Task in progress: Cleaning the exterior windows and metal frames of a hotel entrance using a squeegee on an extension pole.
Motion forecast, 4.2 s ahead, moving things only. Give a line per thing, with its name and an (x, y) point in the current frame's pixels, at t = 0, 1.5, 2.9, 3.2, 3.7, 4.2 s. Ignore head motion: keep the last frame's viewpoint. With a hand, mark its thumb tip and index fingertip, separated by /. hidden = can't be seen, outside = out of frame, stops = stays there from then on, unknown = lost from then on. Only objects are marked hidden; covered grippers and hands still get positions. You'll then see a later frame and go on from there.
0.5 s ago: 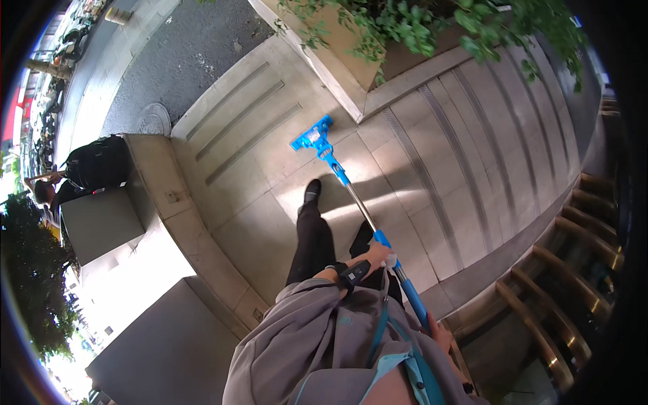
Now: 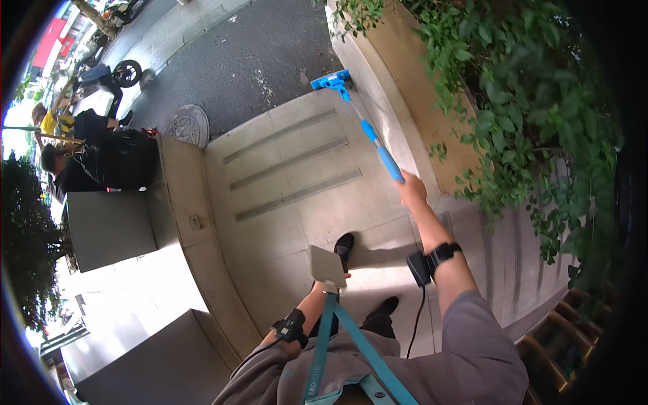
blue squeegee on extension pole: (369, 132) (476, 296) (537, 221) (571, 204) (596, 183) (605, 175)
crumpled white wipe: hidden (438, 292) (496, 230) (540, 214) (573, 191) (588, 178)
left hand: (344, 268)/(347, 264) (451, 278)/(445, 284) (489, 219)/(494, 223) (535, 201)/(539, 206) (572, 179)/(574, 184) (587, 169)/(588, 174)
right hand: (397, 190)/(402, 180) (524, 335)/(524, 331) (586, 223)/(582, 215) (611, 211)/(608, 203) unknown

